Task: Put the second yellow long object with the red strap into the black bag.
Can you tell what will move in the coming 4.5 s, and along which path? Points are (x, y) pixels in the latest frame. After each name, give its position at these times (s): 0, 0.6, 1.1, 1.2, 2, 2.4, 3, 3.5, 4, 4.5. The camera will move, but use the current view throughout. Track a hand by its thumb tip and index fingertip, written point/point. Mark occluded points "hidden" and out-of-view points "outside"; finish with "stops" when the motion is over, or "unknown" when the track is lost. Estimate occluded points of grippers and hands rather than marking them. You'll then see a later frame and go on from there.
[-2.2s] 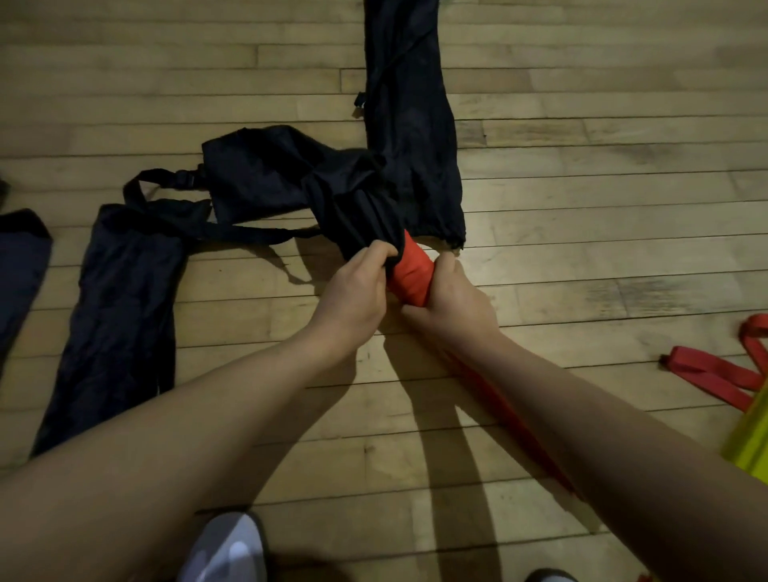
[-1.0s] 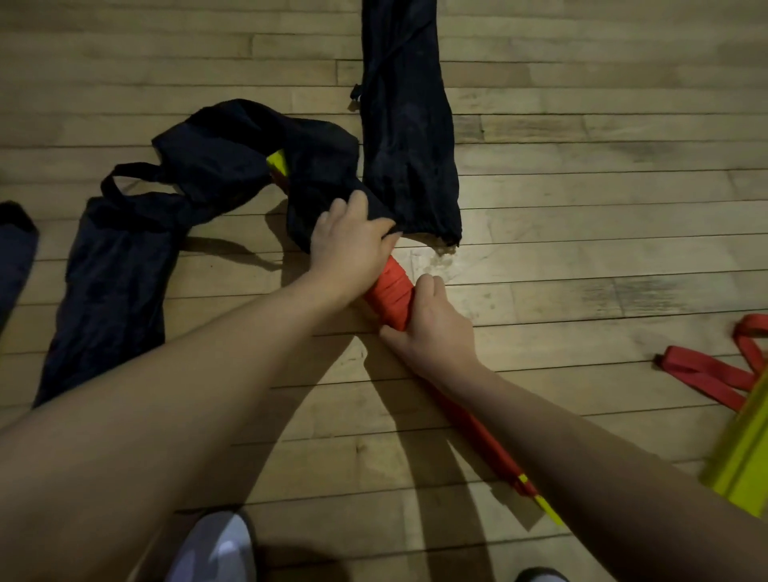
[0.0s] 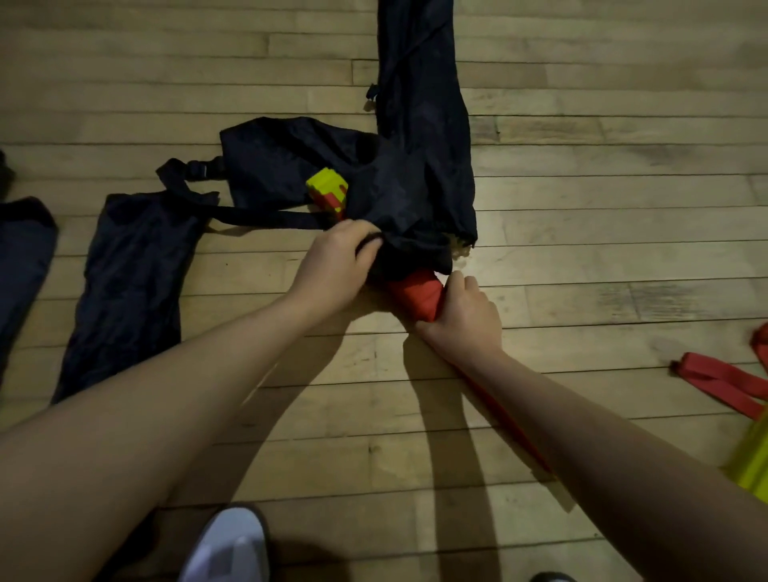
black fabric bag with shoulder strap: (350, 168) (347, 173) (343, 169) (343, 164) (322, 157) (322, 161) (305, 166) (328, 182) (345, 181) (348, 188)
yellow slat bundle wrapped in red strap: (438, 326) (434, 352) (434, 352) (434, 352) (434, 352) (439, 361) (460, 381) (451, 383) (470, 404) (477, 411)
left hand: (377, 240)/(378, 233) (390, 256)/(388, 250) (313, 228)/(314, 216) (320, 218)/(329, 196) (300, 240)/(305, 194) (312, 230)/(303, 191) (312, 253)/(286, 194) (386, 293)/(393, 243) (402, 291)/(412, 254) (425, 303)/(423, 318)
right hand: (415, 320)/(446, 286) (401, 286)/(423, 242) (415, 231)/(409, 226) (410, 224)/(402, 210) (349, 240)/(392, 207) (358, 292)/(391, 260) (370, 290)/(401, 262) (376, 291)/(398, 269) (395, 331)/(436, 299) (431, 375)/(468, 356)

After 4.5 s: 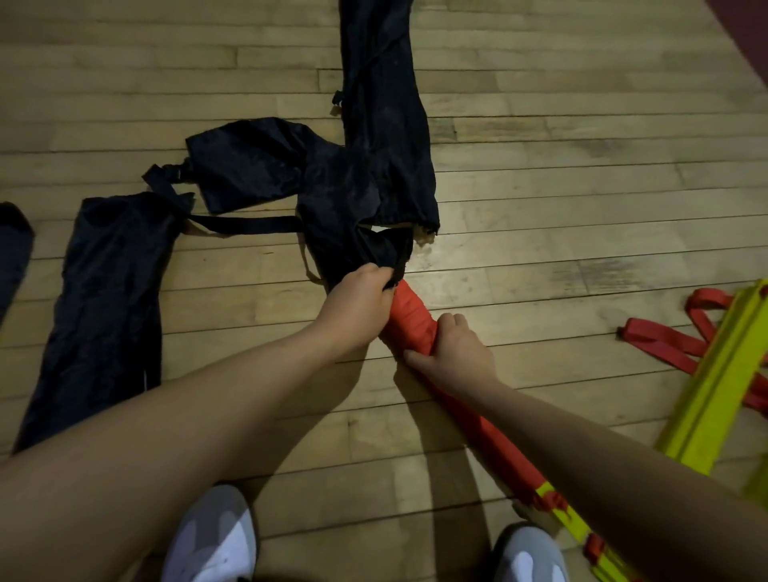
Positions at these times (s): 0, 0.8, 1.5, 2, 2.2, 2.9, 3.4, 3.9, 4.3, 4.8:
black fabric bag with shoulder strap: (314, 178) (308, 141) (311, 137) (285, 130) (269, 122) (331, 180) (341, 192) (344, 195) (335, 163) (336, 162)
yellow slat bundle wrapped in red strap: (446, 382) (400, 293) (383, 264) (357, 242) (352, 236) (364, 244) (366, 251) (358, 233) (343, 189) (342, 192)
left hand: (391, 281)/(390, 295) (347, 261)/(362, 243) (372, 233)/(380, 247) (346, 236)/(331, 187) (363, 218)/(361, 181) (334, 267)/(340, 276) (402, 340)/(368, 271) (397, 381)/(378, 277) (364, 317)/(357, 241) (381, 308)/(344, 230)
right hand: (402, 350)/(435, 332) (370, 287)/(410, 263) (381, 322)/(408, 309) (353, 294)/(383, 276) (358, 292)/(387, 273) (349, 285)/(373, 272) (402, 285)/(391, 267) (413, 295)/(401, 292) (384, 246)/(370, 246) (397, 250)/(382, 244)

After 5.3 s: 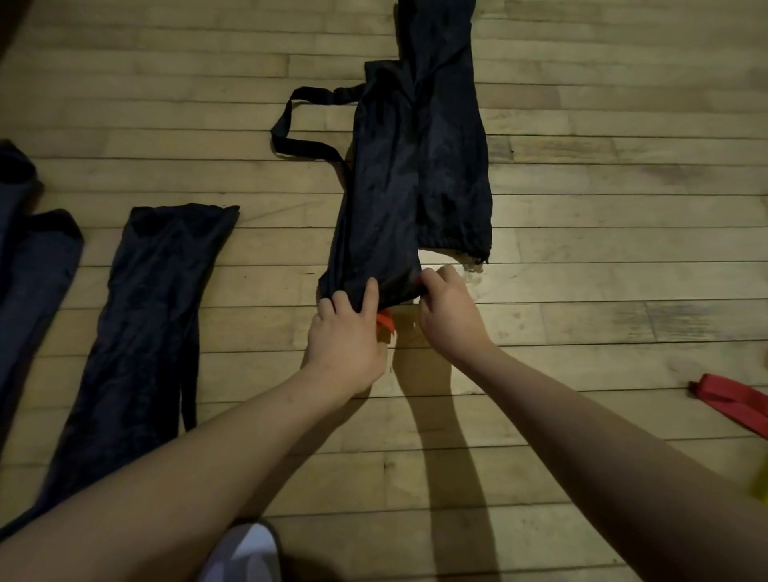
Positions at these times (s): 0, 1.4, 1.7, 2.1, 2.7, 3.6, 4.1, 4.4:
black fabric bag with shoulder strap: (382, 186) (375, 159) (366, 144) (362, 145) (359, 151) (363, 145) (363, 149) (368, 144)
yellow slat bundle wrapped in red strap: (378, 218) (365, 200) (359, 177) (348, 182) (349, 175) (351, 166) (351, 167) (355, 161)
left hand: (385, 332)/(369, 266) (373, 274)/(344, 227) (354, 252)/(335, 205) (346, 261)/(331, 215) (336, 276)/(342, 228) (312, 262)/(326, 250) (300, 267)/(322, 247) (315, 236)/(333, 222)
right hand: (428, 292)/(415, 284) (410, 276)/(394, 273) (400, 281)/(414, 253) (389, 263)/(385, 232) (374, 254)/(372, 255) (369, 288)/(358, 270) (347, 307)/(359, 266) (352, 287)/(368, 255)

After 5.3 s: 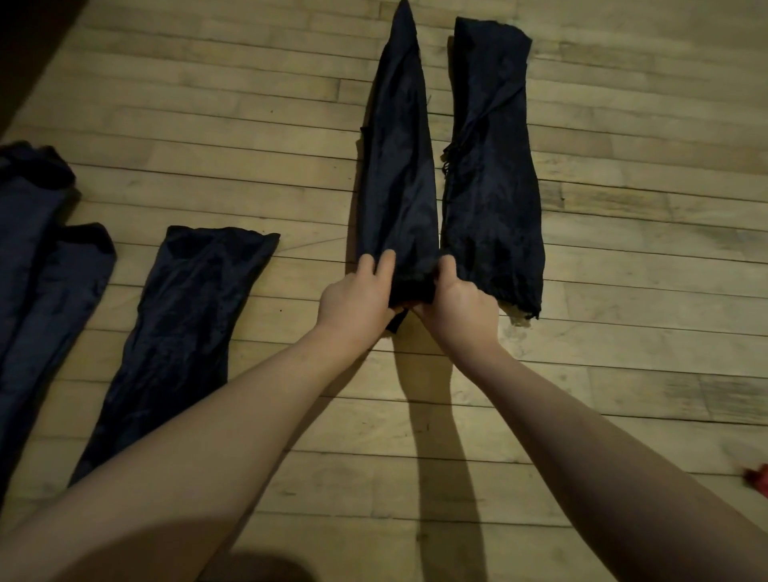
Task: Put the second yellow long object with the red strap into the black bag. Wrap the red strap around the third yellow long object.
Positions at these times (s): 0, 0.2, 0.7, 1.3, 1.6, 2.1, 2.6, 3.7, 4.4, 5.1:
black fabric bag with shoulder strap: (398, 166) (398, 159) (404, 152) (408, 146) (414, 136) stops
yellow slat bundle with loose red strap: (758, 479) (758, 479) (758, 479) (758, 479) (758, 479) (758, 479) outside (520, 425) (478, 422) (484, 432)
left hand: (394, 298)/(386, 240) (393, 287)/(395, 235) (407, 239)/(429, 202) (394, 246)/(400, 227) (483, 307)/(475, 295) (716, 484)/(692, 462) outside (557, 403)/(567, 393) (483, 427)/(501, 397) (488, 436)/(510, 399)
right hand: (414, 289)/(437, 267) (425, 282)/(436, 277) (462, 296)/(454, 285) (462, 291)/(460, 291) (544, 347)/(535, 356) outside outside (558, 479)/(569, 429) (534, 419)/(539, 398) (544, 434)/(548, 422)

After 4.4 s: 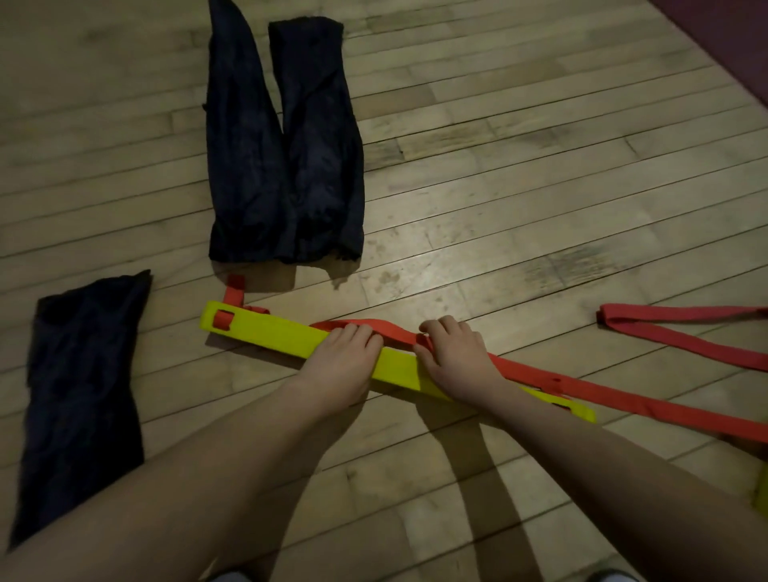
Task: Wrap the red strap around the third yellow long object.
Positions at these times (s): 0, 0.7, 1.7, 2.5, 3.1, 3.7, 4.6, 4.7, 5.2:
yellow slat bundle with loose red strap: (394, 366) (400, 375) (415, 401) (402, 361) (395, 367) (354, 374) (329, 373) (334, 365) (348, 378)
left hand: (374, 364)/(385, 333) (381, 369)/(390, 332) (442, 398)/(452, 373) (411, 351)/(429, 327) (456, 360)/(470, 332) (413, 359)/(427, 325) (435, 361)/(426, 317) (437, 350)/(433, 305) (468, 355)/(450, 304)
right hand: (414, 341)/(420, 323) (428, 349)/(430, 338) (510, 402)/(508, 396) (496, 396)/(497, 353) (498, 390)/(522, 360) (491, 339)/(528, 299) (523, 312)/(514, 331) (538, 301)/(522, 315) (572, 292)/(545, 314)

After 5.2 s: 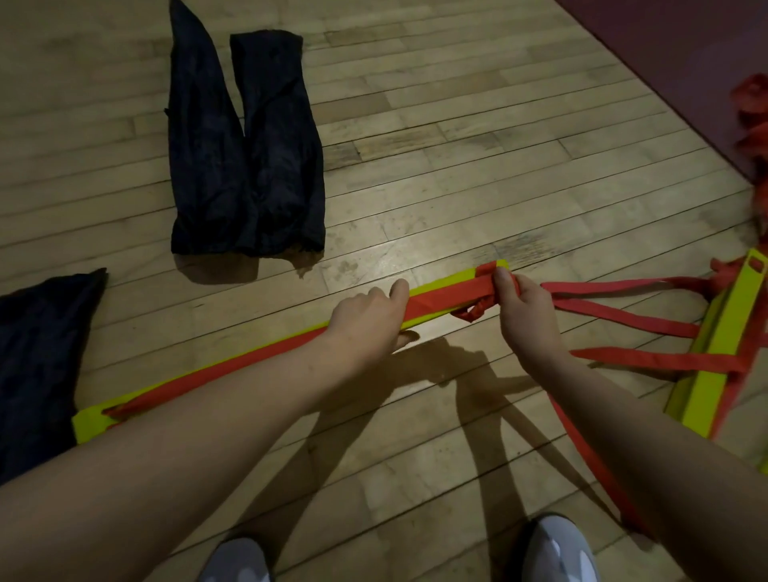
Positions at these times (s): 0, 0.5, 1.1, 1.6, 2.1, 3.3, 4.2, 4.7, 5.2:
yellow slat bundle with loose red strap: (300, 346) (371, 349) (377, 338) (382, 333) (386, 333) (386, 336) (384, 329) (388, 334) (394, 338)
left hand: (416, 328)/(399, 283) (445, 347)/(436, 318) (457, 315)/(436, 309) (462, 310)/(438, 306) (459, 305)/(433, 300) (444, 321)/(440, 289) (446, 309)/(432, 281) (441, 312)/(435, 279) (450, 339)/(439, 303)
right hand: (501, 265)/(482, 288) (509, 292)/(496, 307) (500, 318)/(490, 331) (515, 300)/(496, 298) (502, 313)/(485, 318) (497, 309)/(483, 309) (480, 311)/(466, 316) (468, 296)/(459, 317) (476, 312)/(465, 318)

